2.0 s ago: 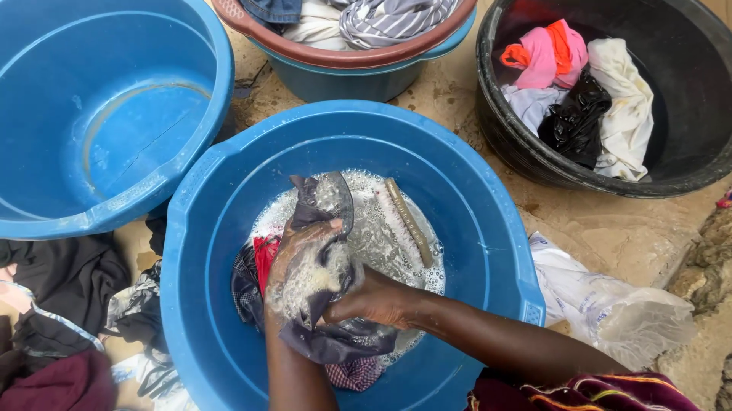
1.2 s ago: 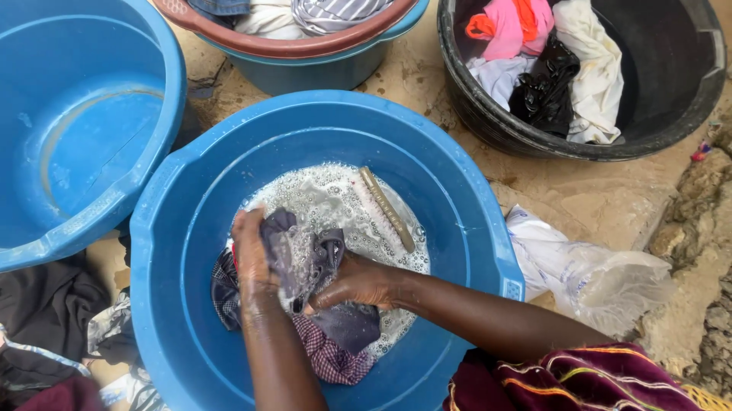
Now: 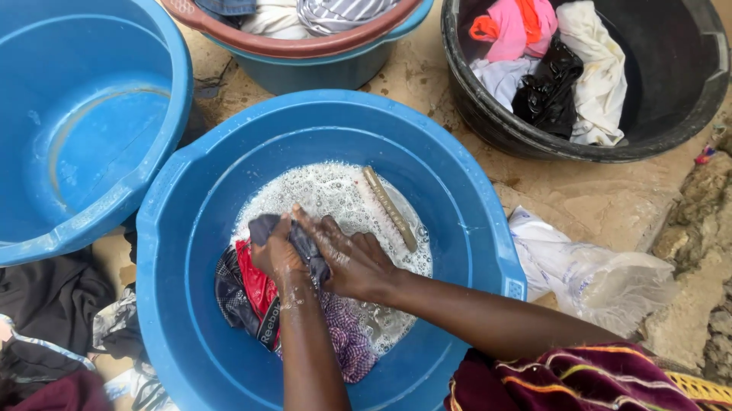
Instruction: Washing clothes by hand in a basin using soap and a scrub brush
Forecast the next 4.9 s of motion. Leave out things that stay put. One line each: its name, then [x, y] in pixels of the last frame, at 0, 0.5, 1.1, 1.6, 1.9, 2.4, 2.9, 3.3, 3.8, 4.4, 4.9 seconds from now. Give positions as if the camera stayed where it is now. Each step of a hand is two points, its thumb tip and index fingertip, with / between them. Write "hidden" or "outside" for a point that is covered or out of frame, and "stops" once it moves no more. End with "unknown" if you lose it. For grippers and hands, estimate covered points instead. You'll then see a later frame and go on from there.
dark gray-blue garment: [300, 249] [309, 269] [324, 242] [304, 237] [260, 126] [113, 134] stops
red underwear with gray waistband: [256, 285] [256, 285] [256, 285] [256, 285] [263, 247] [265, 259] [271, 197] [298, 205] [315, 200] [347, 251] [320, 231]
left hand: [292, 214]/[280, 227] [216, 231]/[245, 191] [325, 162]/[315, 188] [246, 212]/[259, 224] [289, 259]/[254, 247] [269, 242]/[269, 244] [213, 202]/[213, 203] [284, 229]/[274, 228] [307, 218]/[314, 221] [299, 215]/[314, 216] [292, 212]/[303, 221]
right hand: [321, 282]/[308, 225] [309, 293]/[289, 255] [318, 265]/[323, 223] [317, 267]/[310, 222] [242, 184]/[272, 113] [314, 231]/[302, 193] [341, 217]/[324, 174] [337, 249]/[327, 233] [328, 233]/[306, 221] [283, 228]/[305, 222] [307, 187]/[314, 183]

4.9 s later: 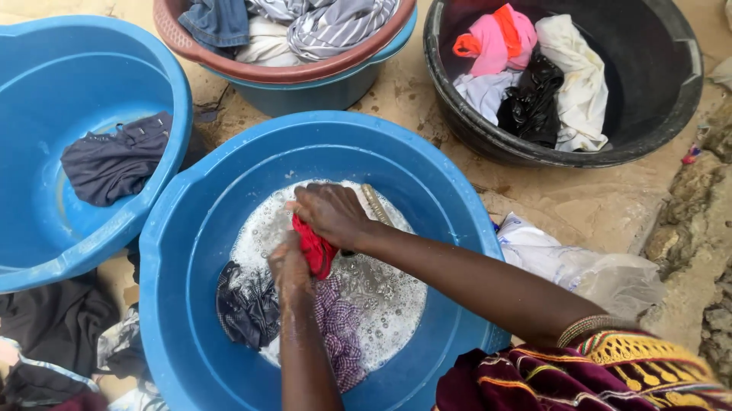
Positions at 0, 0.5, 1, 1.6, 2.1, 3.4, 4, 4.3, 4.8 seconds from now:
red underwear with gray waistband: [315, 245] [298, 236] [303, 222] [323, 243] [326, 258] [326, 242] [292, 250] [290, 242] [299, 229]
left hand: [289, 228]/[299, 237] [282, 244]/[272, 243] [286, 243]/[277, 242] [292, 240]/[292, 242] [292, 243]/[295, 246] [275, 244]/[270, 242] [256, 228]/[277, 208] [240, 230]/[257, 202] [241, 228]/[258, 197]
right hand: [301, 203]/[308, 199] [333, 229]/[328, 222] [339, 226]/[315, 198] [313, 240]/[304, 231] [282, 224]/[307, 232] [309, 226]/[310, 219] [301, 273]/[301, 246] [300, 241]/[305, 231] [309, 209]/[304, 200]

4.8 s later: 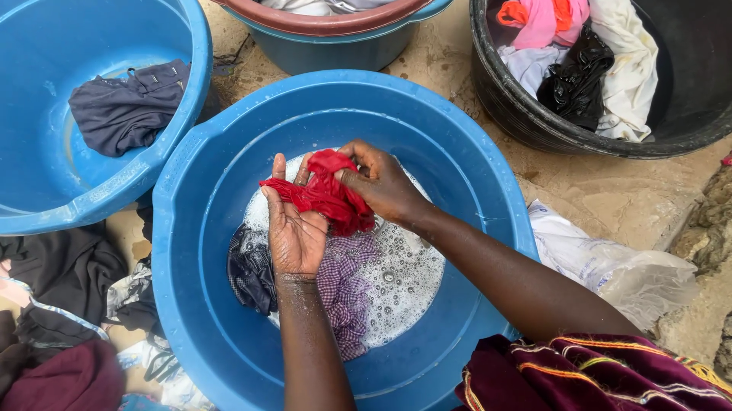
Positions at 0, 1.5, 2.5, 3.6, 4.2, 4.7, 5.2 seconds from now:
red underwear with gray waistband: [324, 194] [325, 193] [324, 206] [331, 210] [311, 194] [311, 210] hidden
scrub brush: [409, 189] [409, 189] [410, 218] [377, 189] [356, 247] [352, 280] [343, 221]
left hand: [263, 188]/[280, 157] [269, 183]/[284, 173] [275, 203]/[290, 185] [309, 192]/[315, 194] [290, 205]/[301, 197] [277, 199]/[302, 193] [314, 242]/[327, 208]
right hand: [335, 173]/[330, 163] [338, 156]/[336, 157] [372, 176]/[382, 181] [348, 180]/[370, 170] [331, 250]/[342, 231] [334, 278]/[325, 246] [326, 229]/[315, 189]

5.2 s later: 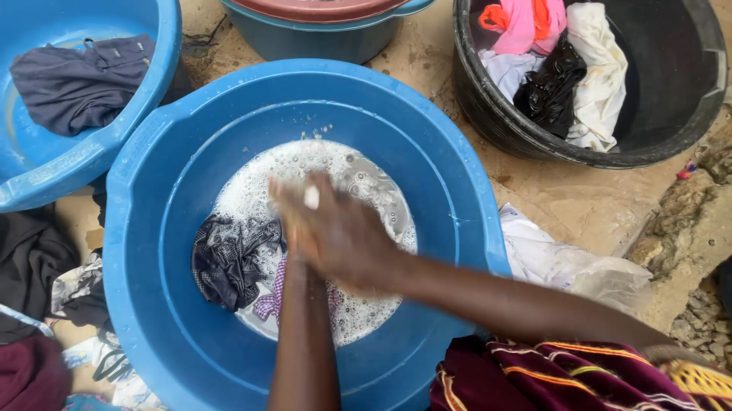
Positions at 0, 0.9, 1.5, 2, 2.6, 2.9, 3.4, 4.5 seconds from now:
red underwear with gray waistband: hidden hidden hidden [296, 218] [281, 203] [302, 209] [343, 221] [335, 179]
scrub brush: [320, 223] [329, 213] [334, 220] [364, 204] [298, 247] [292, 194] [339, 171] [382, 172]
left hand: [289, 242]/[304, 206] [316, 196]/[327, 191] [336, 214]/[346, 218] [252, 200]/[272, 194] [256, 195]/[278, 189] [282, 186]/[302, 185] [314, 179]/[333, 185] [330, 179]/[322, 164]
right hand: [302, 230]/[292, 187] [303, 193]/[283, 153] [304, 210]/[286, 173] [340, 212]/[342, 172] [265, 258]/[236, 220] [263, 196]/[245, 164] [304, 142]/[298, 98] [358, 162]/[344, 111]

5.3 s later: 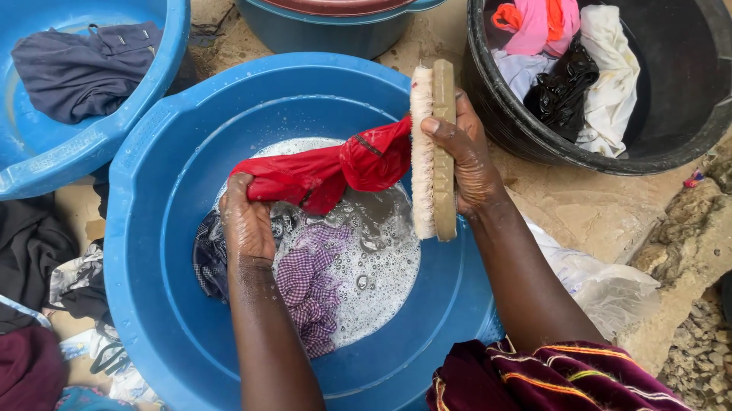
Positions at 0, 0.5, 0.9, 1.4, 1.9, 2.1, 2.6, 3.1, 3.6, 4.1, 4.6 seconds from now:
red underwear with gray waistband: [324, 171] [316, 182] [314, 178] [298, 175] [294, 176] [298, 163] [319, 175] [324, 191] [306, 202] [290, 234] [297, 239]
scrub brush: [433, 151] [422, 158] [418, 162] [414, 174] [385, 232] stops
left hand: [252, 174]/[259, 169] [227, 162]/[236, 172] [222, 162]/[237, 170] [228, 157]/[229, 146] [221, 184]/[221, 175] [216, 190]/[214, 181] [251, 182]/[252, 177] [301, 171]/[310, 167] [282, 163]/[271, 173] [247, 162]/[268, 151] [282, 229]/[277, 217]
right hand: [423, 121]/[428, 91] [406, 125]/[417, 94] [402, 126]/[412, 97] [384, 159]/[401, 121] [312, 236]/[280, 209] [325, 225]/[300, 192] [309, 222]/[295, 214] [349, 123]/[352, 142] [318, 153]/[288, 176] [295, 268]/[267, 226] [305, 258]/[293, 244]

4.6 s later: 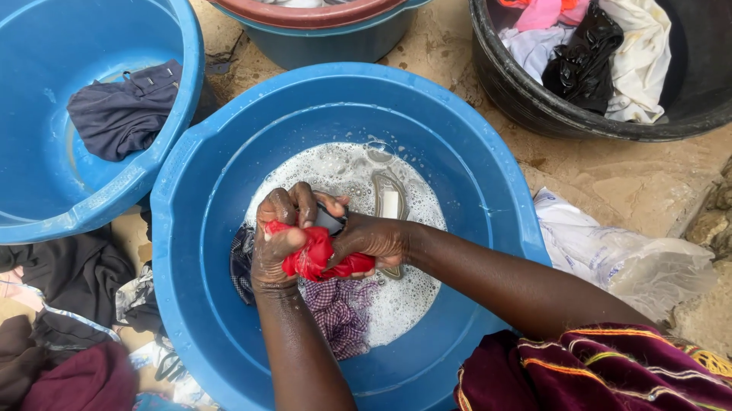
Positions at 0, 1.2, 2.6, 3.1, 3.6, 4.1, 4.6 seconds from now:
red underwear with gray waistband: [317, 247] [380, 122] [109, 137] stops
dark navy lace underwear: [242, 265] [242, 265] [281, 252] [312, 213] [326, 201] [311, 212] [332, 180]
left hand: [295, 239]/[292, 228] [302, 204]/[297, 208] [308, 235]/[317, 227] [261, 185]/[225, 168] [307, 201]/[305, 197] [276, 192]/[282, 188] [285, 203]/[281, 200]
right hand: [325, 264]/[313, 252] [352, 130]/[362, 134] [344, 233]/[331, 214] [333, 199]/[320, 179] [326, 167]/[324, 163] [323, 204]/[320, 192] [364, 110]/[367, 115]

